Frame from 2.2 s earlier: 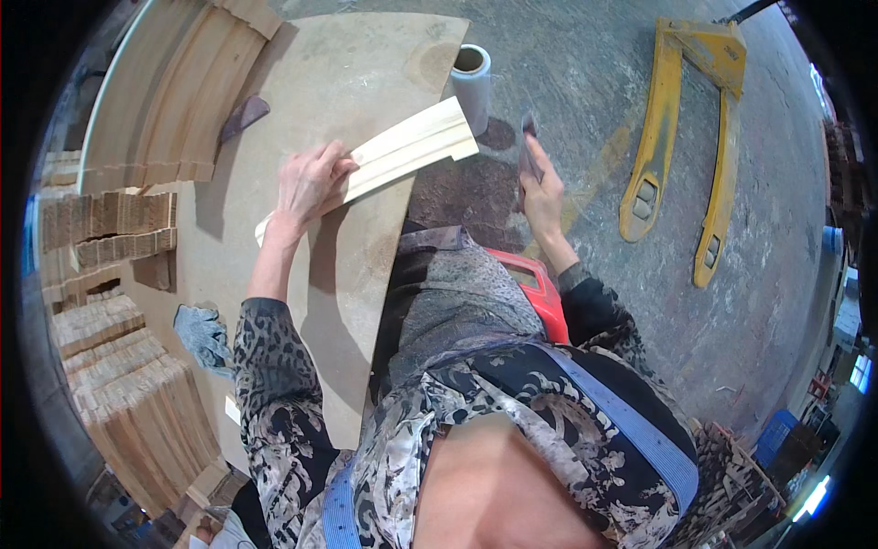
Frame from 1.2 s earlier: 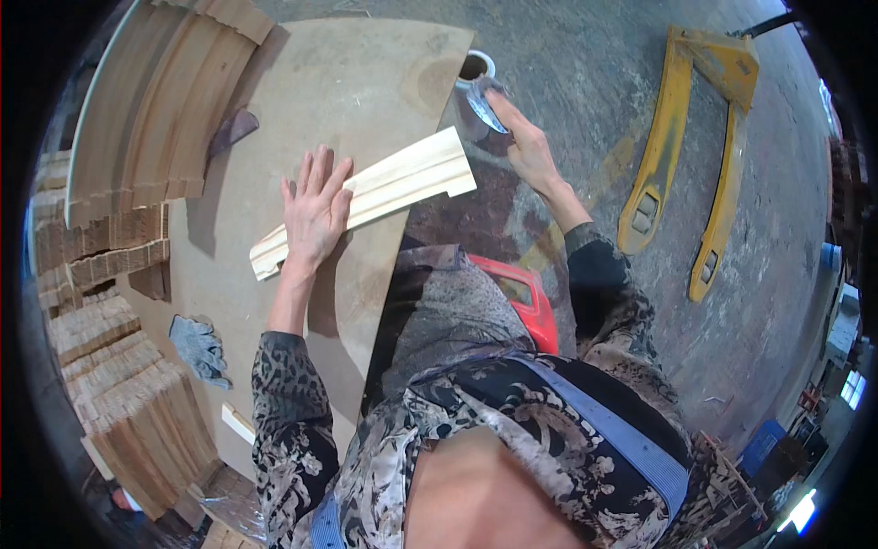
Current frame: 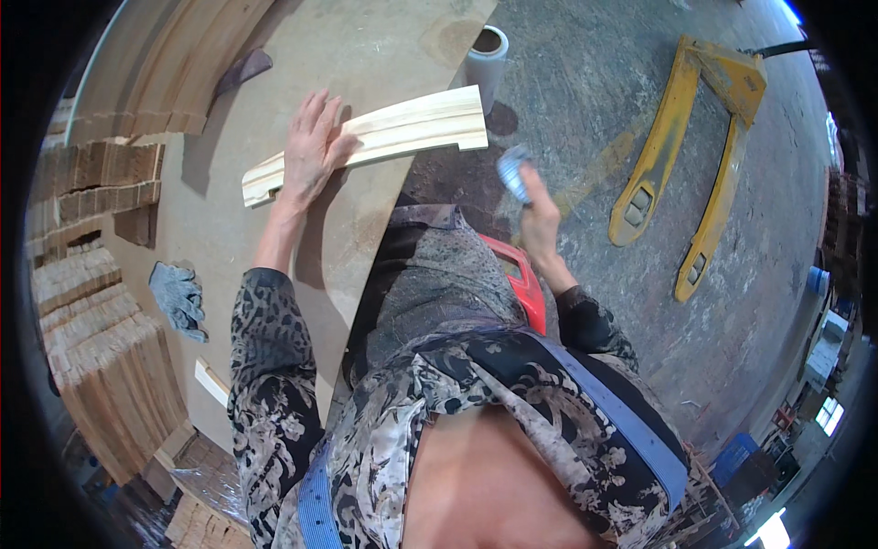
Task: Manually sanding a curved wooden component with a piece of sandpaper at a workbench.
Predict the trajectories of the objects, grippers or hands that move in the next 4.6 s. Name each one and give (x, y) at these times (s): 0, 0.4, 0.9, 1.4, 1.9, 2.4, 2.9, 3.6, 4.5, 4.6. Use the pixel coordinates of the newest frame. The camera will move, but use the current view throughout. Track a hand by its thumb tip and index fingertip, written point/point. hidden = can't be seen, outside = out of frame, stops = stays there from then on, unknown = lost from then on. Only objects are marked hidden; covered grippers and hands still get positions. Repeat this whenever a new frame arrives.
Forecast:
bunch of curved wooden slats: (364, 137) (319, 122) (345, 45) (331, 47) (301, 180) (276, 210) (307, 210) (279, 230) hidden hidden
folded blue-backed sandpaper: (516, 173) (551, 110) (418, 67) (403, 71) (407, 62) (374, 96) (367, 97) (370, 107) stops
left hand: (351, 130)/(339, 94) (307, 158)/(328, 124) (302, 70)/(288, 56) (342, 77)/(335, 65) (280, 226)/(261, 199) (233, 233)/(239, 218) (327, 259)/(283, 236) (265, 289)/(269, 259) unknown
right hand: (521, 199)/(510, 173) (546, 155)/(547, 114) (444, 99)/(421, 69) (431, 109)/(402, 79) (447, 91)/(413, 72) (407, 110)/(383, 99) (401, 115)/(374, 101) (401, 123)/(375, 110) (404, 130)/(379, 111) (405, 132)/(378, 113)

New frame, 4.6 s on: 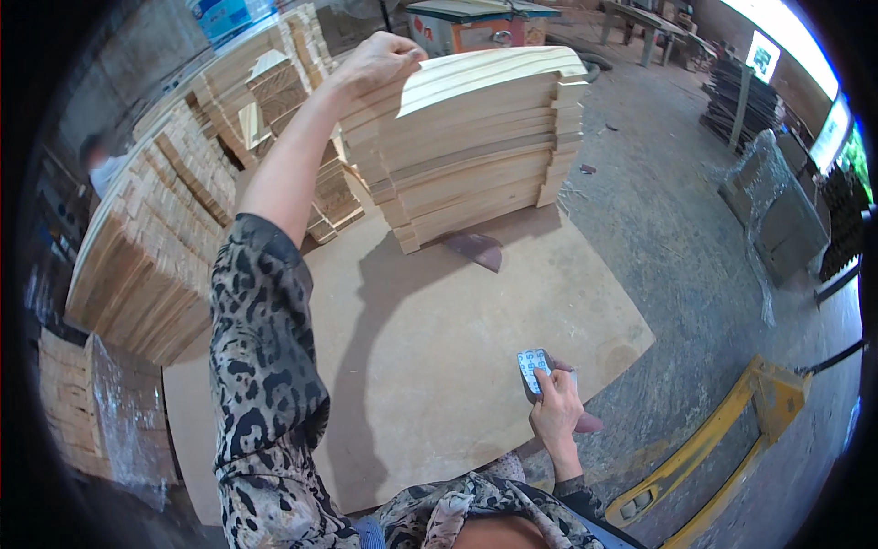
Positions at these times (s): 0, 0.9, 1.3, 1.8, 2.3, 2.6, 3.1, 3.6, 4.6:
bunch of curved wooden slats: (464, 73) (463, 77) (491, 94) (491, 94) hidden hidden hidden hidden hidden
single curved wooden slat: (213, 473) (213, 473) (213, 473) (250, 438) (397, 425) (533, 438) (556, 432) (557, 426) (498, 453)
folded blue-backed sandpaper: (535, 369) (537, 366) (546, 352) (554, 337) (593, 351) (623, 415) (619, 397) (624, 389) (656, 374)
left hand: (424, 55)/(420, 63) (411, 94)/(419, 46) (261, 359)/(246, 330) (276, 447)/(250, 430) (406, 429)/(406, 401) (501, 435)/(520, 412) (513, 441)/(535, 408) (511, 437)/(532, 405) (474, 437)/(475, 405)
right hand: (543, 397)/(540, 375) (550, 393)/(542, 370) (562, 373)/(552, 353) (571, 356)/(561, 337) (590, 374)/(599, 352) (609, 426)/(626, 403) (599, 400)/(630, 378) (592, 411)/(616, 381) (630, 393)/(652, 370)

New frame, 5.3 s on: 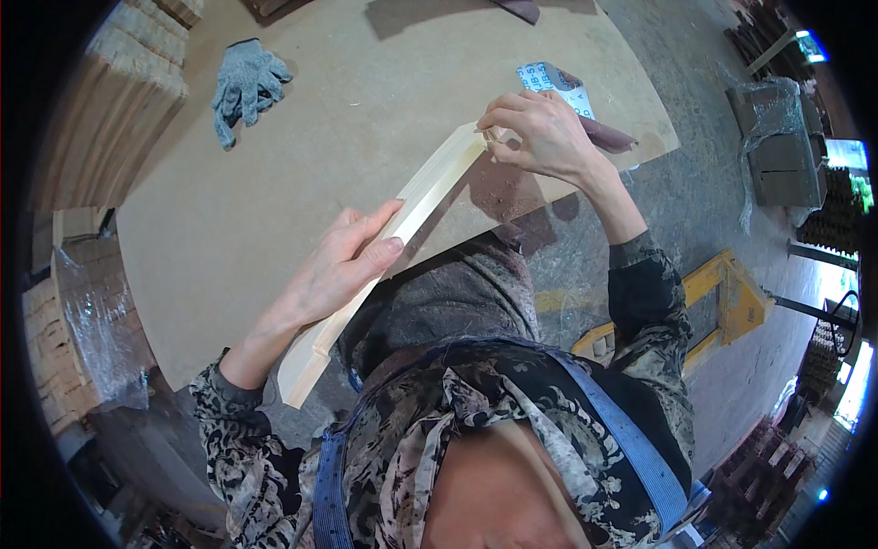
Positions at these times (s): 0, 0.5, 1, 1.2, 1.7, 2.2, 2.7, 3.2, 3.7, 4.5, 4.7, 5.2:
single curved wooden slat: (398, 231) (394, 220) (367, 209) (368, 211) (378, 61) (526, 56) (502, 51) (518, 35) (520, 38) (507, 70) (494, 64) (489, 46)
folded blue-backed sandpaper: (556, 88) (556, 88) (556, 88) (556, 88) (556, 88) (561, 90) (515, 94) (505, 119) (507, 113) (526, 94) (515, 90) (505, 113)
left hand: (397, 245)/(395, 208) (396, 224)/(396, 197) (379, 191)/(392, 176) (381, 190)/(391, 172) (426, 109)/(363, 49) outside (512, 9)/outside (538, 37)/outside (528, 43)/outside outside outside outside
right hand: (503, 141)/(488, 125) (495, 127)/(492, 120) (574, 109)/(567, 99) (515, 117)/(505, 102) (515, 127)/(516, 128) (555, 107)/(564, 107) (515, 107)/(514, 89) (496, 165)/(487, 135) (494, 152)/(486, 125) (518, 138)/(512, 104) (499, 136)/(501, 105) (498, 153)/(486, 125)

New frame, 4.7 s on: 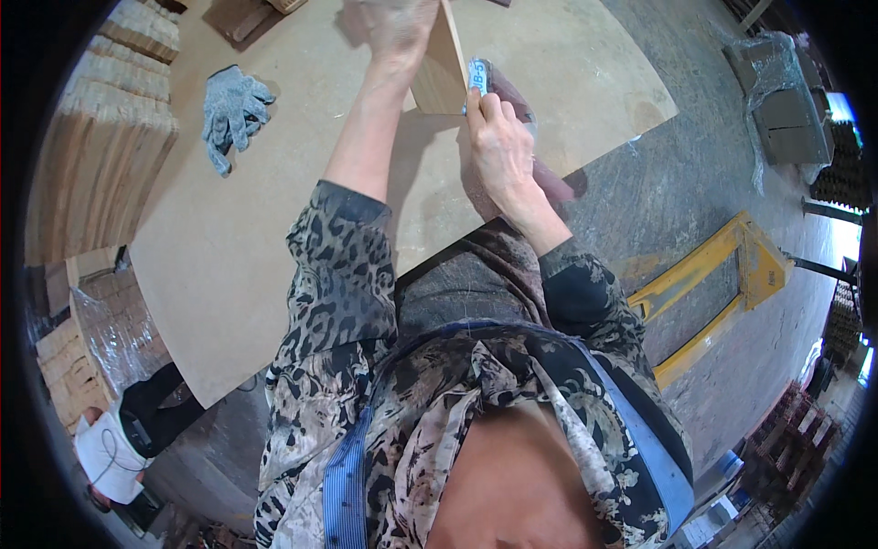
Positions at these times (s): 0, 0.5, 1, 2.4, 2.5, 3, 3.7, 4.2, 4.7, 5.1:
single curved wooden slat: (439, 62) (423, 52) (298, 77) (297, 80) (298, 74) (306, 64) (311, 67) (341, 99) (443, 231) (444, 248)
folded blue-backed sandpaper: (481, 80) (475, 104) (476, 108) (485, 79) (479, 64) (484, 107) (472, 104) (457, 22) (473, 92) (524, 85)
left hand: outside outside (262, 50)/(242, 66) (264, 43)/(246, 62) (267, 37)/(248, 56) (277, 21)/(259, 35) (276, 38)/(251, 54) (316, 33)/(318, 48) (471, 138)/(473, 167) (478, 153)/(473, 181)
right hand: (478, 127)/(475, 95) (480, 144)/(464, 118) (484, 143)/(466, 119) (480, 123)/(463, 92) (479, 111)/(462, 78) (493, 123)/(477, 93) (494, 130)/(470, 104) (508, 72)/(462, 36) (508, 124)/(474, 103) (560, 122)/(524, 99)

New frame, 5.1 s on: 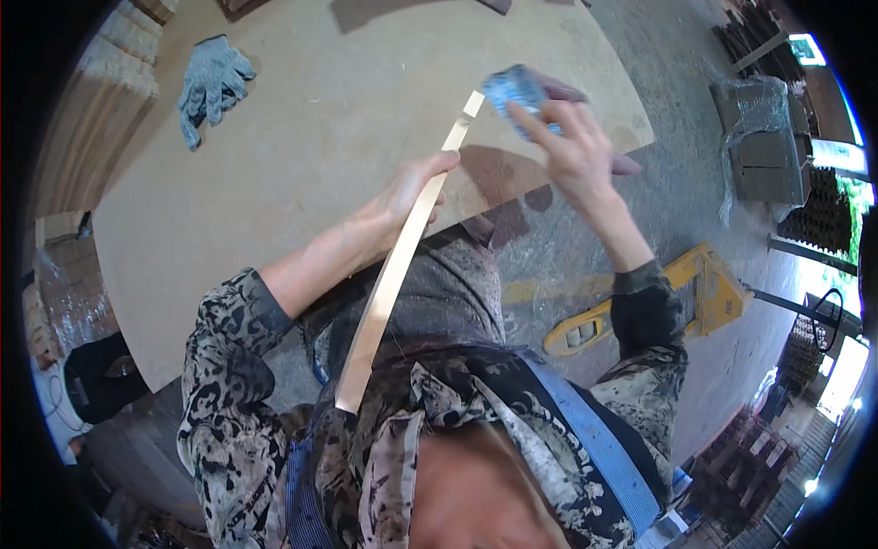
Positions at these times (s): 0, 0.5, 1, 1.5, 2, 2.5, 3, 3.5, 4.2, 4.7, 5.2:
single curved wooden slat: (406, 244) (397, 241) (383, 244) (379, 232) (378, 253) (387, 263) (380, 271) (382, 247) (395, 254) (402, 204) (466, 164)
folded blue-backed sandpaper: (516, 93) (478, 101) (445, 111) (468, 79) (478, 83) (502, 105) (465, 129) (501, 94) (488, 102) (465, 145) (639, 165)
left hand: (456, 154)/(445, 181) (446, 151)/(445, 179) (407, 153)/(446, 178) (395, 156)/(439, 178) (430, 167)/(424, 193) (449, 185)/(425, 199) (445, 185)/(413, 198) (423, 180)/(423, 201) (405, 196)/(445, 221) (446, 172)/(415, 145) (521, 181)/(522, 146)
right hand: (543, 135)/(512, 107) (516, 148)/(490, 114) (462, 138)/(434, 108) (485, 101)/(447, 73) (513, 113)/(473, 87) (519, 152)/(487, 125) (505, 145)/(475, 113) (522, 124)/(494, 94) (520, 140)/(491, 108) (493, 182)/(468, 142) (627, 211)/(633, 169)

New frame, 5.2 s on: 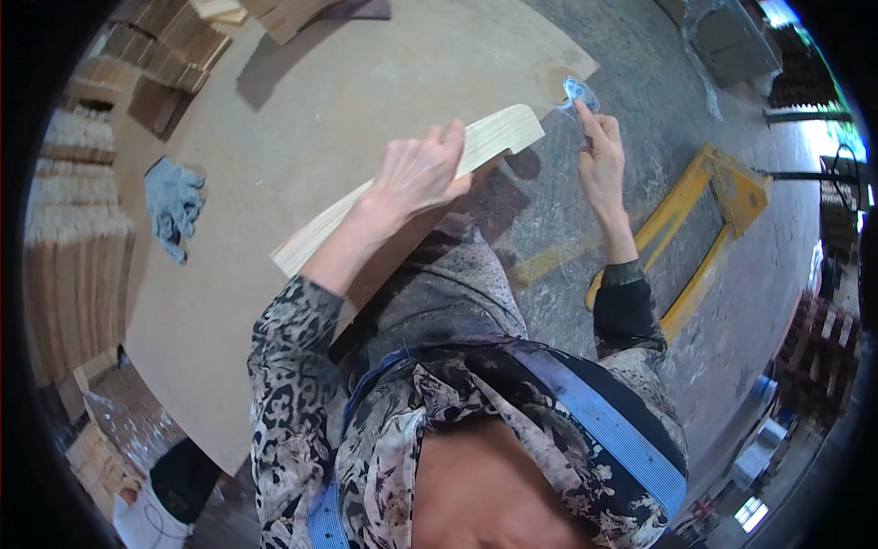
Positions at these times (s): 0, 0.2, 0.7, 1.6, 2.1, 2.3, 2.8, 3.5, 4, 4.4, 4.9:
single curved wooden slat: (405, 181) (440, 153) (454, 143) (459, 142) (454, 141) (464, 143) (467, 141) (475, 138) (458, 122) (435, 118) outside
folded blue-backed sandpaper: (579, 97) (594, 121) (576, 117) (422, 126) (565, 102) (488, 114) (462, 134) (461, 158) (599, 121) (538, 62) (532, 64)
left hand: (464, 172)/(449, 138) (511, 154)/(507, 123) (375, 203)/(372, 175) (377, 201)/(377, 179) (378, 201)/(373, 174) (395, 197)/(387, 154) (387, 188)/(383, 147) (386, 191)/(380, 146) (380, 189)/(380, 156) (322, 175)/(345, 157) unknown
right hand: (590, 149)/(574, 105) (596, 165)/(590, 120) (589, 154)/(578, 118) (440, 146)/(430, 137) (566, 127)/(563, 116) (503, 141)/(497, 130) (485, 160)/(479, 136) (482, 185)/(472, 151) (590, 161)/(590, 118) (554, 98)/(537, 60) (539, 100)/(532, 65)

